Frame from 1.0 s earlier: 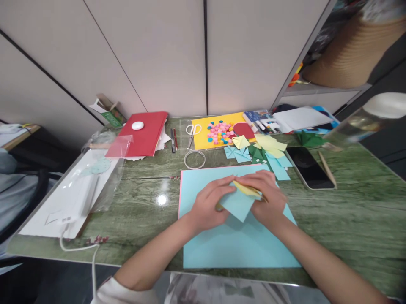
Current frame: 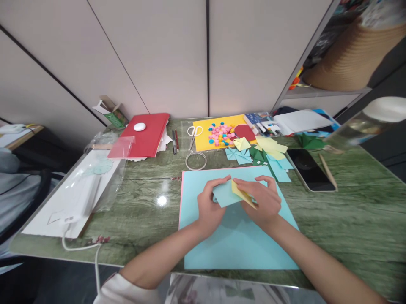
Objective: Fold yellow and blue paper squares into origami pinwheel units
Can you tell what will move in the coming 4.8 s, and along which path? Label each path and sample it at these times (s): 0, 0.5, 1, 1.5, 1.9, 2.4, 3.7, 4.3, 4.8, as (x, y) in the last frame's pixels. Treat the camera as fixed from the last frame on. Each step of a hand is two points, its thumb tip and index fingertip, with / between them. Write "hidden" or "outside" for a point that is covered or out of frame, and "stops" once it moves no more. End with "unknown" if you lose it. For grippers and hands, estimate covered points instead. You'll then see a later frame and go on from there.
yellow and blue origami pinwheel: (233, 193) (235, 194) (231, 182) (232, 183) (234, 178) (235, 184) (232, 194) (233, 198) (234, 202)
left hand: (238, 199)/(230, 182) (233, 197)/(235, 183) (227, 184)/(229, 177) (229, 186)/(231, 179) (231, 186)/(228, 173) (227, 187)/(226, 178) (231, 192)/(234, 179) (231, 197)/(233, 196) (231, 203)/(234, 204)
right hand: (248, 189)/(242, 188) (248, 191)/(241, 186) (238, 182)/(235, 176) (238, 183)/(234, 176) (241, 180)/(241, 171) (239, 183)/(237, 176) (237, 188)/(235, 185) (244, 198)/(238, 197) (248, 200)/(241, 206)

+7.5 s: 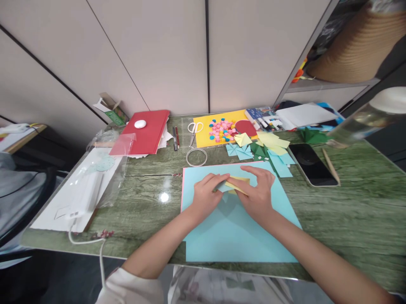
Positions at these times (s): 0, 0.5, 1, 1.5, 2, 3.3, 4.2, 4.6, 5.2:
yellow and blue origami pinwheel: (232, 186) (230, 188) (229, 188) (228, 189) (235, 179) (231, 175) (230, 178) (231, 179) (227, 180)
left hand: (222, 186)/(232, 175) (221, 186)/(232, 178) (223, 185)/(231, 177) (224, 186)/(231, 178) (232, 186)/(226, 167) (229, 181)/(225, 168) (226, 179)/(230, 174) (223, 182)/(228, 174) (227, 177)/(228, 174)
right hand: (243, 181)/(231, 179) (241, 181)/(232, 181) (237, 181)/(230, 181) (237, 182)/(230, 182) (242, 176)/(239, 170) (241, 175)/(242, 164) (238, 179)/(235, 175) (237, 181)/(235, 174) (235, 178)/(233, 173)

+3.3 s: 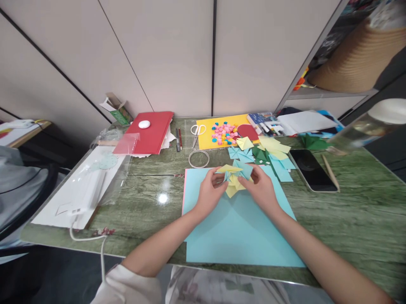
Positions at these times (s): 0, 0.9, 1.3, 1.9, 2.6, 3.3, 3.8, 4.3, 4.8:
yellow and blue origami pinwheel: (233, 177) (232, 180) (233, 181) (230, 181) (230, 183) stops
left hand: (232, 183)/(227, 170) (228, 181)/(232, 176) (225, 184)/(231, 176) (229, 179)/(230, 176) (229, 181)/(231, 170) (229, 182)/(229, 167) (230, 181)/(235, 177) (227, 181)/(229, 174) (227, 182)/(234, 172)
right hand: (243, 178)/(245, 167) (240, 181)/(238, 177) (239, 183)/(237, 176) (237, 180)/(235, 175) (239, 181)/(234, 174) (236, 181)/(232, 173) (238, 181)/(233, 173) (239, 182)/(231, 174) (238, 182)/(233, 177)

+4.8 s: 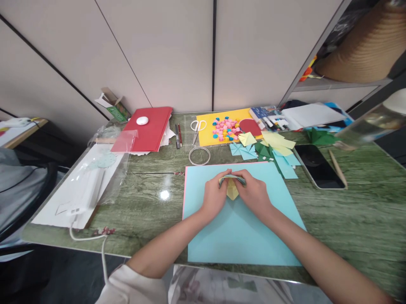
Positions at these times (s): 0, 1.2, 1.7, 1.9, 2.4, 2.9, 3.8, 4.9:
left hand: (229, 180)/(236, 169) (226, 182)/(231, 167) (226, 181)/(232, 168) (225, 181)/(231, 169) (224, 180)/(229, 171) (225, 180)/(229, 171) (230, 180)/(230, 170) (206, 168)/(208, 160)
right hand: (240, 180)/(236, 175) (243, 181)/(235, 169) (242, 179)/(234, 171) (241, 179)/(234, 172) (238, 180)/(232, 173) (237, 180)/(231, 174) (237, 178)/(233, 172) (266, 161)/(267, 151)

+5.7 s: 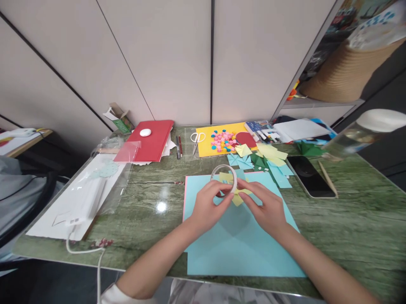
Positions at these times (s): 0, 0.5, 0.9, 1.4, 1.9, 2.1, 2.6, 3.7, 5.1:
yellow and blue origami pinwheel: (233, 187) (233, 187) (233, 187) (233, 187) (233, 187) (233, 187) (233, 187) (243, 191) (225, 182)
thin white tape roll: (224, 181) (227, 177) (230, 181) (221, 182) (219, 182) (219, 181) (226, 188) (196, 168) (196, 168)
left hand: (236, 195)/(238, 190) (233, 194)/(240, 183) (237, 198)/(241, 184) (236, 197)/(237, 189) (233, 197)/(236, 190) (233, 196)/(236, 191) (242, 205)/(245, 200) (235, 194)/(238, 188) (228, 192)/(230, 187)
right hand: (246, 195)/(241, 180) (243, 196)/(238, 190) (244, 195)/(242, 193) (246, 194)/(242, 185) (243, 193)/(242, 192) (242, 193)/(241, 193) (250, 183)/(250, 185) (254, 180)/(270, 153) (253, 190)/(278, 167)

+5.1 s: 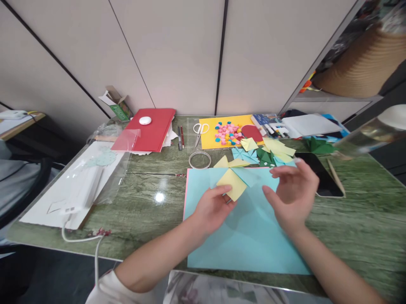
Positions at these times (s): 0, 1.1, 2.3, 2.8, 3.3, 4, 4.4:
yellow and blue origami pinwheel: (233, 177) (233, 179) (234, 181) (234, 180) (241, 183) (240, 209) (241, 207)
left hand: (235, 187)/(237, 182) (237, 187)/(235, 180) (234, 190)/(231, 187) (233, 187)/(230, 188) (232, 185)/(232, 191) (245, 197)/(245, 193) (237, 191)/(241, 191)
right hand: (265, 186)/(297, 162) (245, 201)/(240, 203) (242, 201)/(236, 201) (242, 194)/(241, 189) (257, 184)/(275, 169) (252, 195)/(267, 166) (266, 195)/(246, 190)

